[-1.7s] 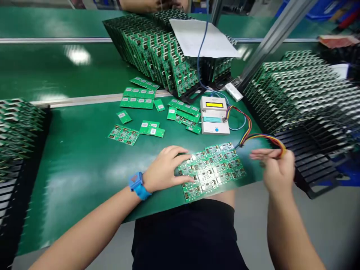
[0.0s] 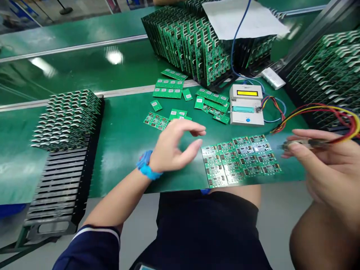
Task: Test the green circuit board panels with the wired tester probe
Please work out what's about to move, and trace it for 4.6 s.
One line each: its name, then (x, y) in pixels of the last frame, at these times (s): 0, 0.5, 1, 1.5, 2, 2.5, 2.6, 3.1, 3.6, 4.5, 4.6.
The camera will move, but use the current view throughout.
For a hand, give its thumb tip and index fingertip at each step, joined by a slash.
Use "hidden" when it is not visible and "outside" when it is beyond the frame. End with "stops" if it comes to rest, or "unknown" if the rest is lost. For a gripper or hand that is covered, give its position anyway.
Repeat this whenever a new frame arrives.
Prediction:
tester probe with multicolored wires: (300, 144) (221, 144) (220, 145) (219, 145) (222, 144) (221, 144) (222, 144) (224, 144) (219, 145) stops
right hand: (285, 145)/(287, 132) (216, 146)/(217, 139) (215, 147)/(214, 141) (217, 146)/(213, 142) (218, 146)/(214, 141) (217, 145)/(214, 141) (217, 145)/(214, 141) (219, 145)/(217, 138) (215, 147)/(214, 140) stops

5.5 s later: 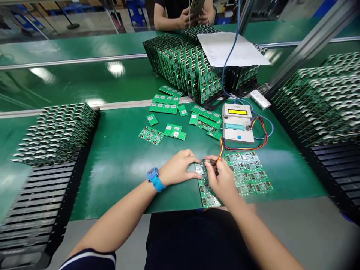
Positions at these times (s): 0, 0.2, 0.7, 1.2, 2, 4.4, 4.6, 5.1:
tester probe with multicolored wires: (212, 163) (212, 163) (213, 162) (212, 163) (219, 170) hidden (218, 175) (218, 175)
right hand: (208, 164)/(206, 160) (209, 164)/(206, 159) (210, 164)/(206, 160) (210, 164)/(206, 160) (214, 171)/(213, 163) unknown

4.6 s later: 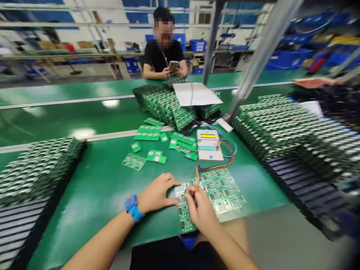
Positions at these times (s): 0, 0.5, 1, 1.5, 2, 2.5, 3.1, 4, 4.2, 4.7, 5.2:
tester probe with multicolored wires: (192, 194) (191, 194) (191, 193) (191, 193) (198, 195) (193, 203) stops
right hand: (188, 196)/(183, 191) (188, 195)/(184, 191) (188, 195)/(185, 191) (188, 195)/(185, 190) (191, 198)/(190, 192) (191, 205)/(189, 199) (189, 207)/(185, 202) stops

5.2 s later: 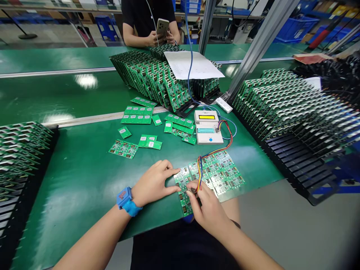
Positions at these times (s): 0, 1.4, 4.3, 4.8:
tester probe with multicolored wires: (193, 191) (200, 196) hidden hidden
right hand: (191, 194)/(186, 191) (199, 201)/(196, 192) unknown

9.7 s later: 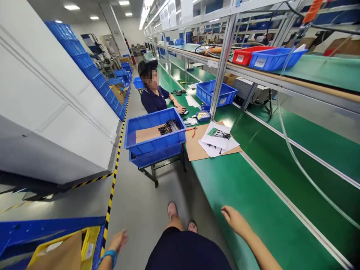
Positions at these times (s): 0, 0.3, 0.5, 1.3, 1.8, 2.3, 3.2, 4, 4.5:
green four-section circuit board with black cables: (217, 133) (217, 133) (217, 133) (248, 129) (254, 116) (249, 102) (230, 140) (229, 129) (224, 123)
white printed form sheet: (217, 136) (217, 136) (215, 136) (224, 126) (236, 129) (229, 131) (234, 180) (231, 185) (231, 185)
green five-section circuit board with black cables: hidden hidden hidden hidden (218, 108) (220, 118) (222, 132) (222, 119) (222, 116)
white printed form sheet: (218, 149) (218, 149) (218, 149) (218, 149) (218, 149) (219, 148) (219, 148) (235, 135) (236, 132)
left hand: (131, 224)/(131, 226) (186, 158)/(186, 158) (201, 133)/(201, 134) (213, 116)/(214, 117) (220, 112)/(221, 113) (220, 116)/(220, 118) (218, 127)/(216, 128) (218, 119)/(221, 119) (218, 117)/(220, 119)
right hand: (223, 210)/(220, 210) (224, 166)/(222, 164) (221, 141)/(221, 137) (244, 134)/(242, 134) (252, 132)/(249, 131) (250, 128)/(248, 127) (228, 162)/(234, 165) (231, 160)/(232, 166) unknown

